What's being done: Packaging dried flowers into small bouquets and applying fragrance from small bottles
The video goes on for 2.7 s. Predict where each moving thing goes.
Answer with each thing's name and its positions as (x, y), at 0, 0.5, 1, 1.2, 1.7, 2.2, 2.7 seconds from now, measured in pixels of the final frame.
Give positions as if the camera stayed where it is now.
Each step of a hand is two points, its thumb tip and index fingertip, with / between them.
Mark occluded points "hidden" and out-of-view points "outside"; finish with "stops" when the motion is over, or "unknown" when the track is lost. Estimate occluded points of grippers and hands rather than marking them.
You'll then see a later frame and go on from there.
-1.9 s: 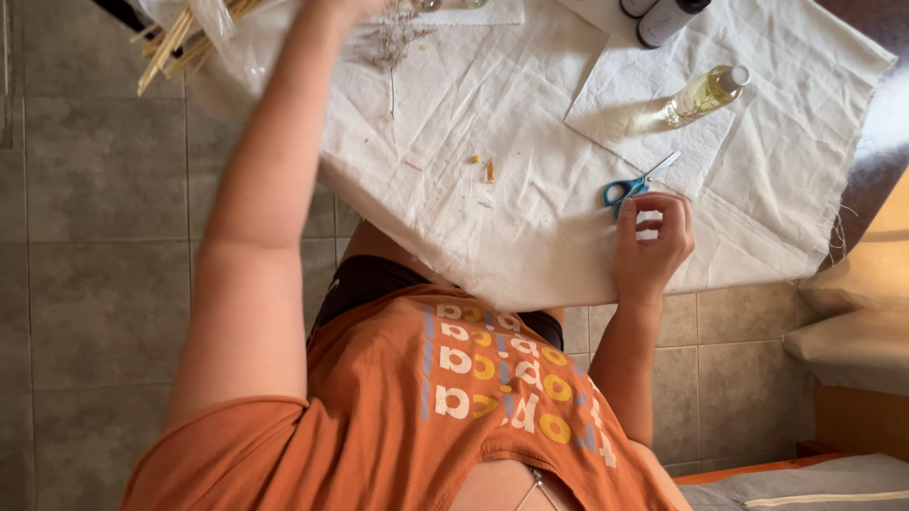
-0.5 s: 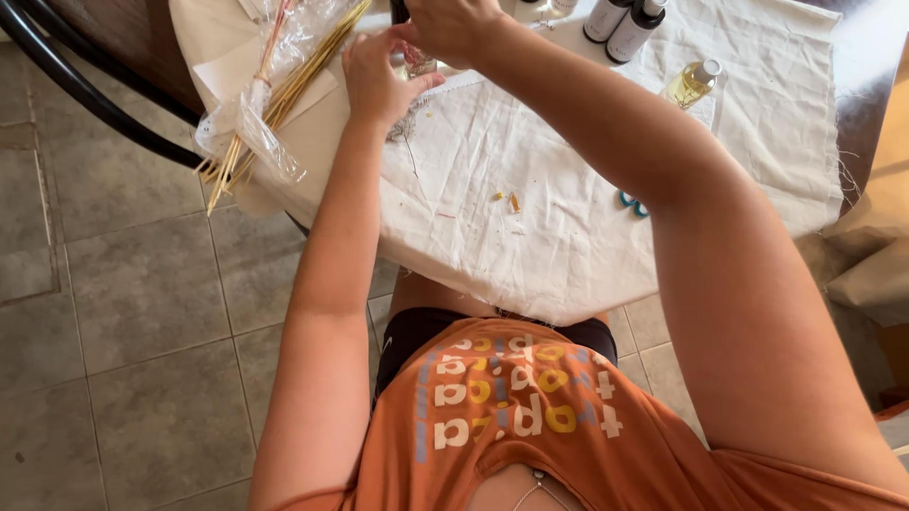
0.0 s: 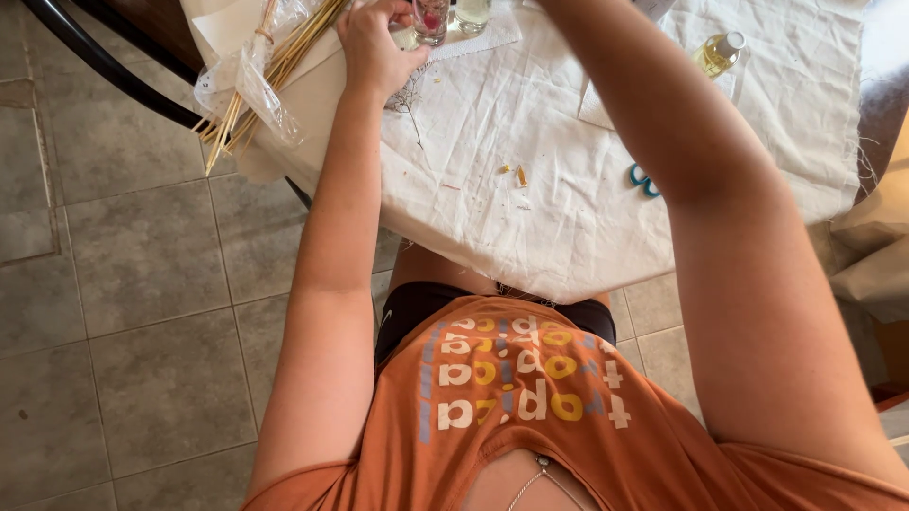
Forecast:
small clear bottle of pale yellow oil: (473, 14) (474, 10) (540, 118) (543, 121) (522, 123) (525, 122) (544, 121)
left hand: (433, 49)/(413, 17) (383, 11)/outside (508, 126)/(520, 90) (549, 155)/(543, 89) (558, 140)/(551, 109) (559, 144)/(551, 114) (560, 147)/(558, 96)

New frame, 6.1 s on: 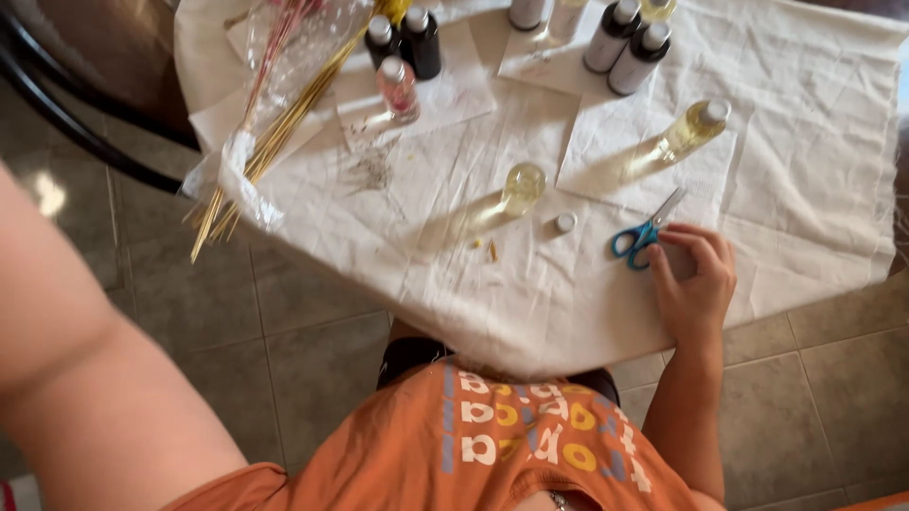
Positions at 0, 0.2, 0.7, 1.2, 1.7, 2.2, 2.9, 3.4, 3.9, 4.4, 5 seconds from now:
wrapped bouquet of red dried flowers: hidden (64, 74) (332, 174) (330, 180) (332, 182) (326, 190) (332, 186) (336, 187) (338, 186) (341, 185) (358, 178)
blue-handled scissors: (648, 231) (648, 231) (648, 231) (647, 233) (651, 244) (660, 248) (412, 253) (411, 310) (417, 315) (417, 308) (418, 291)
left hand: outside/(66, 2) (71, 119)/(70, 112) (189, 187)/(205, 169) (390, 247)/(418, 207) (399, 206)/(383, 190) (342, 217)/(371, 137) (313, 223)/(335, 142) (369, 193)/(363, 181) (378, 210)/(386, 209) (365, 213)/(359, 221) (360, 167)/(354, 169)
right hand: (649, 247)/(659, 237) (649, 249)/(655, 242) (647, 255)/(654, 248) (615, 274)/(618, 257) (651, 272)/(666, 273) (644, 275)/(665, 272) (423, 271)/(429, 261) (422, 320)/(439, 296) (432, 325)/(440, 303) (435, 321)/(443, 301) (439, 309)/(449, 290)

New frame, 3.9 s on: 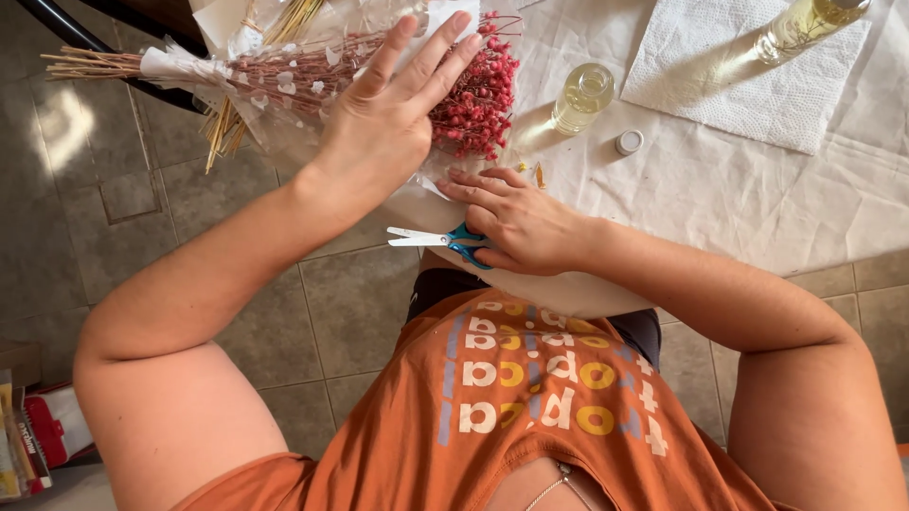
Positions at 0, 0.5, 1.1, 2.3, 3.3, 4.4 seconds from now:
wrapped bouquet of red dried flowers: (362, 85) (365, 85) (386, 72) (379, 68) (400, 71) (384, 82)
blue-handled scissors: (450, 240) (450, 233) (453, 214) (450, 224) (451, 211) (450, 206)
left hand: (408, 118)/(417, 117) (394, 122)/(388, 131) (387, 61)/(380, 62) (412, 62)/(400, 78) (397, 61)/(393, 69) (438, 131)/(428, 114)
right hand: (468, 250)/(477, 227) (471, 246)/(480, 225) (476, 233)/(487, 213) (476, 243)/(488, 217) (473, 230)/(488, 214) (473, 226)/(470, 193)

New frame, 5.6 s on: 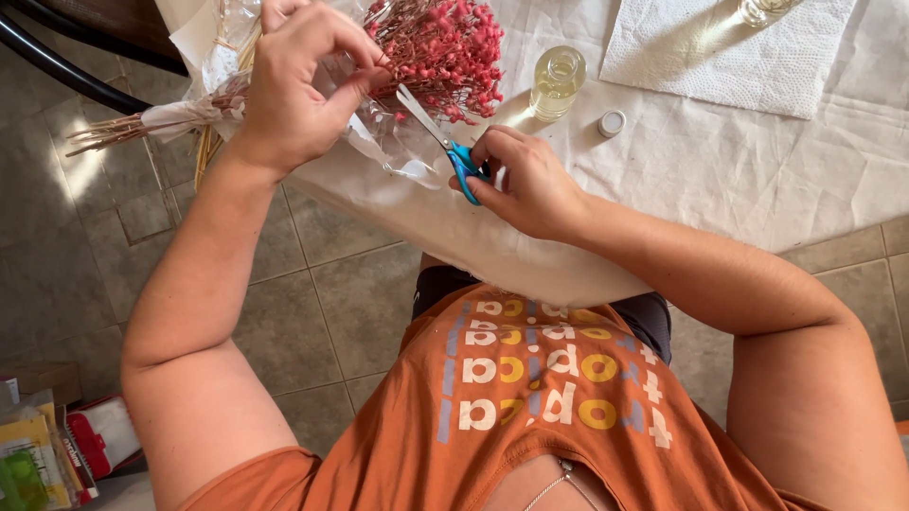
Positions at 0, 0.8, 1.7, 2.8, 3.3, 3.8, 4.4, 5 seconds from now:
small clear bottle of pale yellow oil: (557, 82) (557, 82) (557, 82) (557, 82) (557, 82) (570, 104) (577, 114) (577, 114)
blue-handled scissors: (452, 149) (453, 146) (454, 137) (531, 240) (607, 225) stops
small red flower sprig: hidden hidden hidden hidden hidden hidden (500, 36) (551, 32)
left hand: (380, 65)/(373, 70) (395, 70)/(397, 68) (414, 101)/(373, 65) (384, 51)/(374, 29) (400, 85)/(399, 80) (400, 82)/(403, 86) (401, 75)/(401, 81) (404, 71)/(400, 65)
right hand: (462, 180)/(482, 171) (460, 180)/(494, 172) (465, 171)/(490, 161) (543, 267)/(563, 242) (622, 178)/(645, 135) (554, 133)/(573, 80) (499, 40)/(502, 32) outside

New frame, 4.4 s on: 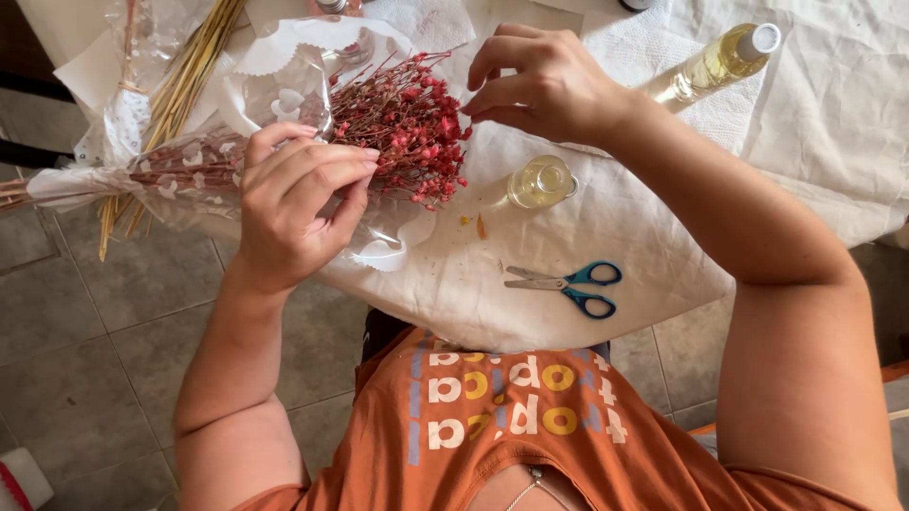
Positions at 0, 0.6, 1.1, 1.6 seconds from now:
blue-handled scissors: (567, 284) (567, 284) (570, 284) (546, 276)
small red flower sprig: (466, 111) (511, 100) stops
left hand: (370, 164)/(371, 172) (372, 157)/(370, 157) (361, 162)/(336, 145) (345, 160)/(316, 162)
right hand: (466, 115)/(468, 108) (585, 64)/(586, 57) (594, 294)/(599, 280) (550, 313)/(573, 305)

